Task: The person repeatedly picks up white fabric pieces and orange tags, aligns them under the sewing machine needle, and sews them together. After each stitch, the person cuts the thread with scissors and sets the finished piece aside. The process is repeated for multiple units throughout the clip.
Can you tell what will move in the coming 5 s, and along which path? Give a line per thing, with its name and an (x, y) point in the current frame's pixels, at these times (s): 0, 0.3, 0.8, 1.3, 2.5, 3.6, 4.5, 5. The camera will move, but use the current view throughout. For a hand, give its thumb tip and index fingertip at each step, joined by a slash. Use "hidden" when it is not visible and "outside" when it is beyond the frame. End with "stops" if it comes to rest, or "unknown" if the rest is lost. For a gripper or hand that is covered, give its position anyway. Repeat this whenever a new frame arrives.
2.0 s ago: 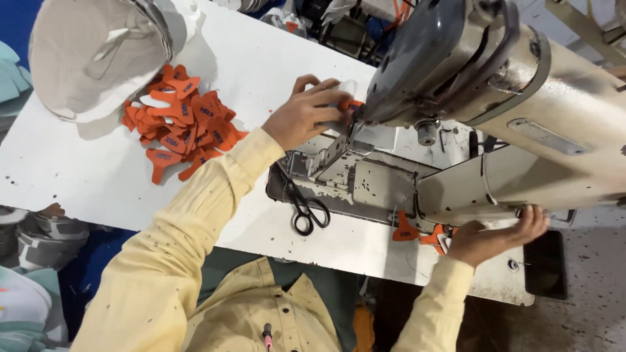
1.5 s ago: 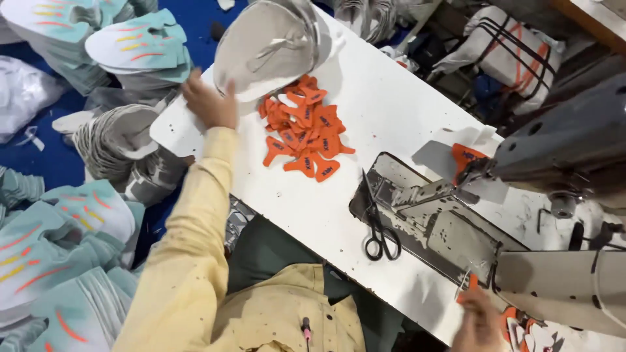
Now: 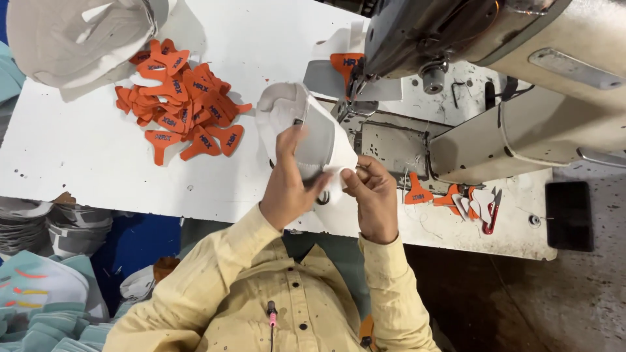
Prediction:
white and grey fabric piece: (308, 137) (304, 137) (299, 138) (298, 139) (300, 135) (292, 140) (336, 202) (348, 136)
orange HRX tag: (201, 145) (201, 145) (201, 145) (201, 145) (298, 184) (303, 169) (331, 212) (344, 130)
left hand: (331, 176)/(306, 131) (319, 172)/(310, 170) (310, 173)/(307, 175) (313, 172)/(292, 177) (283, 177)/(284, 169) (306, 174)/(283, 148) (330, 224)/(332, 188) (337, 136)/(335, 99)
right hand: (346, 172)/(346, 160) (347, 173)/(341, 158) (346, 173)/(338, 159) (348, 176)/(337, 161) (336, 167)/(340, 154) (324, 172)/(332, 155) (378, 227)/(336, 202) (385, 159)/(353, 122)

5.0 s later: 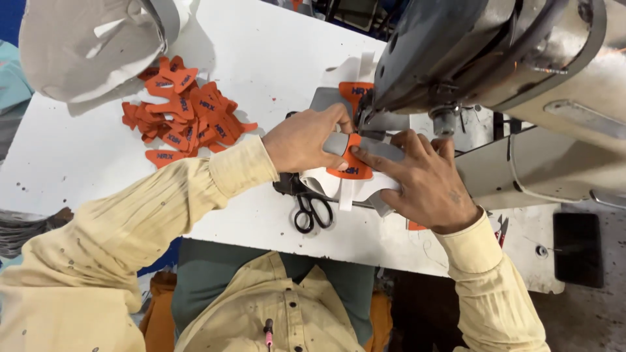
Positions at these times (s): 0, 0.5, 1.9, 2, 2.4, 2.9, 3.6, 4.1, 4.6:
black scissors: (307, 203) (307, 203) (307, 203) (307, 203) (307, 203) (307, 203) (307, 203) (307, 203) (294, 234)
white and grey fabric piece: (342, 93) (342, 93) (342, 93) (342, 93) (342, 93) (342, 93) (342, 93) (342, 93) (282, 134)
orange HRX tag: (356, 94) (356, 94) (356, 94) (356, 94) (356, 94) (356, 94) (356, 94) (356, 94) (302, 149)
white and grey fabric piece: (354, 171) (352, 160) (343, 138) (338, 139) (340, 143) (337, 143) (341, 142) (344, 144) (347, 150)
orange HRX tag: (350, 162) (351, 151) (342, 116) (340, 115) (339, 115) (339, 118) (336, 132) (339, 127) (341, 133)
left hand: (342, 167)/(342, 129) (344, 153)/(345, 115) (346, 114)/(383, 90) (341, 114)/(366, 91) (334, 125)/(327, 92) (334, 125)/(322, 91) (338, 144)/(314, 136) (345, 139)/(316, 134) (304, 179)/(288, 158)
right hand: (391, 192)/(360, 154) (386, 180)/(360, 141) (349, 170)/(354, 134) (360, 165)/(357, 135) (391, 147)/(374, 130) (394, 154)/(374, 127) (374, 106)/(375, 88) (402, 160)/(399, 155) (306, 231)/(312, 205)

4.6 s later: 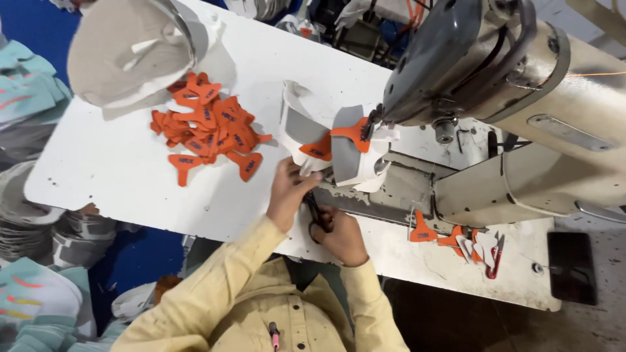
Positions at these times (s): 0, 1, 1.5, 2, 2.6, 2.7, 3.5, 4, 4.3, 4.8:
black scissors: (314, 213) (323, 194) (320, 206) stops
white and grey fabric piece: (303, 132) (310, 104) hidden hidden hidden hidden hidden hidden hidden hidden
orange HRX tag: (318, 149) (303, 126) hidden hidden hidden hidden hidden hidden hidden hidden
white and grey fabric piece: (358, 152) (358, 152) (352, 147) (355, 140) (358, 144) (358, 145) (356, 135) (361, 140) (361, 142) (367, 129)
orange HRX tag: (355, 134) (355, 134) (350, 127) (355, 118) (353, 114) (353, 113) (353, 130) (356, 140) (362, 141) (364, 130)
left hand: (318, 176)/(303, 158) (288, 116)/(285, 96) (353, 140)/(348, 137) (359, 133)/(357, 123) (360, 128)/(349, 124) (359, 128)/(350, 124) (334, 143)/(332, 137) (337, 171)/(352, 148) (350, 176)/(361, 155) (354, 162)/(361, 142)
right hand: (316, 227)/(323, 204) (313, 201)/(323, 201) (363, 182)/(378, 156) (359, 178)/(367, 156) (375, 169)/(377, 147) (376, 169)/(378, 146) (366, 181)/(384, 146) (390, 156)/(380, 145) (394, 146)/(386, 133) (401, 140)/(389, 131)

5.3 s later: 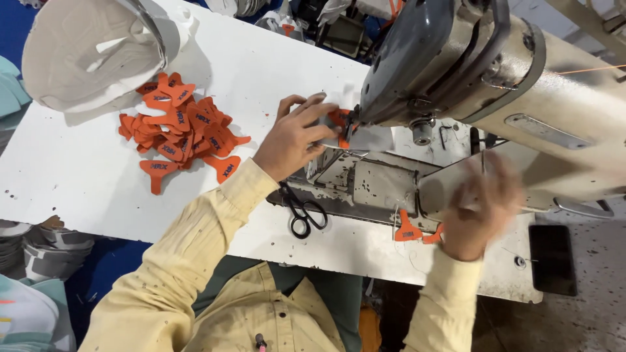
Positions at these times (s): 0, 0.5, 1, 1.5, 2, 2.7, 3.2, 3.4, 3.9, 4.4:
orange HRX tag: (341, 122) (349, 111) stops
white and grey fabric piece: hidden hidden (109, 80) (85, 115) (322, 196) (311, 178) (309, 176) (309, 176) (306, 179) (310, 182)
left hand: (324, 148)/(332, 138) (311, 146)/(319, 125) (53, 134)/(47, 134) (31, 159)/(14, 154) (317, 226)/(316, 200) (334, 219)/(310, 168) (317, 221)/(310, 217) (316, 217)/(308, 218) (315, 217)/(309, 218) (306, 213)/(287, 218)
right hand: (453, 182)/(446, 162) (533, 223)/(582, 199) (421, 240)/(416, 230) (316, 252)/(305, 242) (350, 233)/(373, 209) (351, 219)/(349, 203) (348, 221)/(347, 200) (342, 219)/(345, 200) (346, 221)/(340, 203) (334, 220)/(342, 208)

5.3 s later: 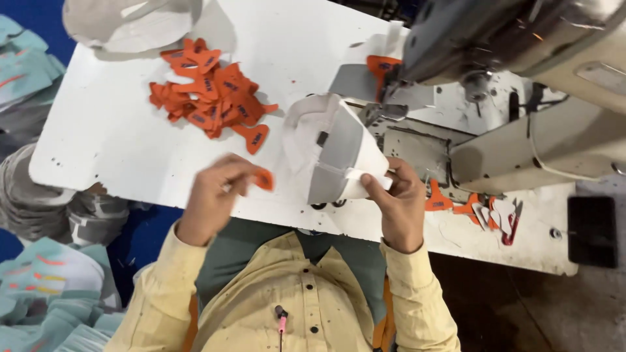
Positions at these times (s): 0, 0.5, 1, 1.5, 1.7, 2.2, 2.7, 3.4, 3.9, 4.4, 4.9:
white and grey fabric piece: (333, 149) (338, 138) (335, 138) (333, 138) (331, 139) (332, 175) (376, 218) (371, 142) (369, 134) (373, 126) (371, 115)
orange HRX tag: (258, 179) (349, 168) (350, 167) (348, 168) (345, 169) (328, 201) (365, 222) (368, 133) (367, 125) (369, 108) (365, 92)
left hand: (242, 173)/(250, 166) (347, 165)/(348, 153) (347, 166)/(347, 153) (345, 168)/(345, 154) (346, 171)/(343, 155) (323, 200)/(322, 182) (362, 229)/(359, 199) (364, 134)/(360, 94) (361, 124)/(360, 84) (367, 105)/(377, 64) (366, 85)/(415, 55)
right hand: (365, 177)/(372, 163) (366, 173)/(373, 156) (365, 172)/(372, 155) (363, 174)/(370, 158) (356, 174)/(369, 160) (380, 213)/(372, 202) (410, 249)/(372, 213) (418, 159)/(380, 119) (413, 151)/(391, 121) (398, 153)/(387, 123) (375, 141)/(381, 106)

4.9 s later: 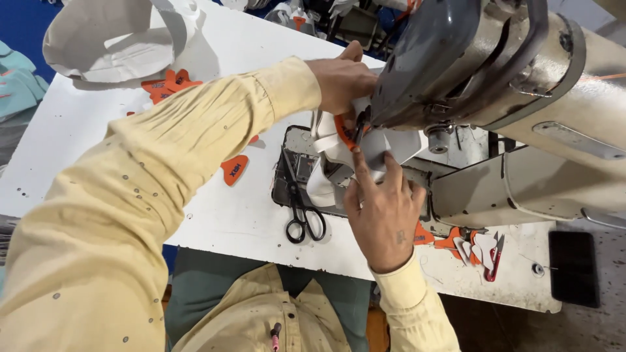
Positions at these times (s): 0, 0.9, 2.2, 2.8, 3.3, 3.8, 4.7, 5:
black scissors: (299, 208) (299, 208) (299, 208) (295, 246) (294, 266) (303, 245) (304, 210) (304, 210)
white and grey fabric piece: (347, 108) (347, 108) (347, 108) (347, 108) (347, 108) (281, 134) hidden hidden
orange HRX tag: (359, 105) (359, 105) (359, 105) (359, 105) (359, 105) (274, 155) hidden hidden
white and grey fabric piece: (352, 152) (336, 156) (349, 153) (346, 156) (347, 166) (347, 166) (343, 147) (343, 151)
orange HRX tag: (345, 130) (342, 126) (345, 133) (341, 134) (343, 145) (343, 145) (339, 130) (341, 129)
left hand: (348, 123)/(395, 95) (338, 133)/(329, 98) (345, 146)/(329, 128) (333, 163)/(315, 141) (275, 157)/(256, 154) (278, 138)/(264, 127) (341, 139)/(342, 136) (344, 143)/(346, 130)
right hand: (355, 182)/(360, 148) (390, 165)/(375, 141) (415, 129)/(412, 124) (290, 232)/(302, 224) (306, 262)/(300, 262) (301, 254)/(305, 244) (347, 192)/(357, 170) (345, 195)/(353, 174)

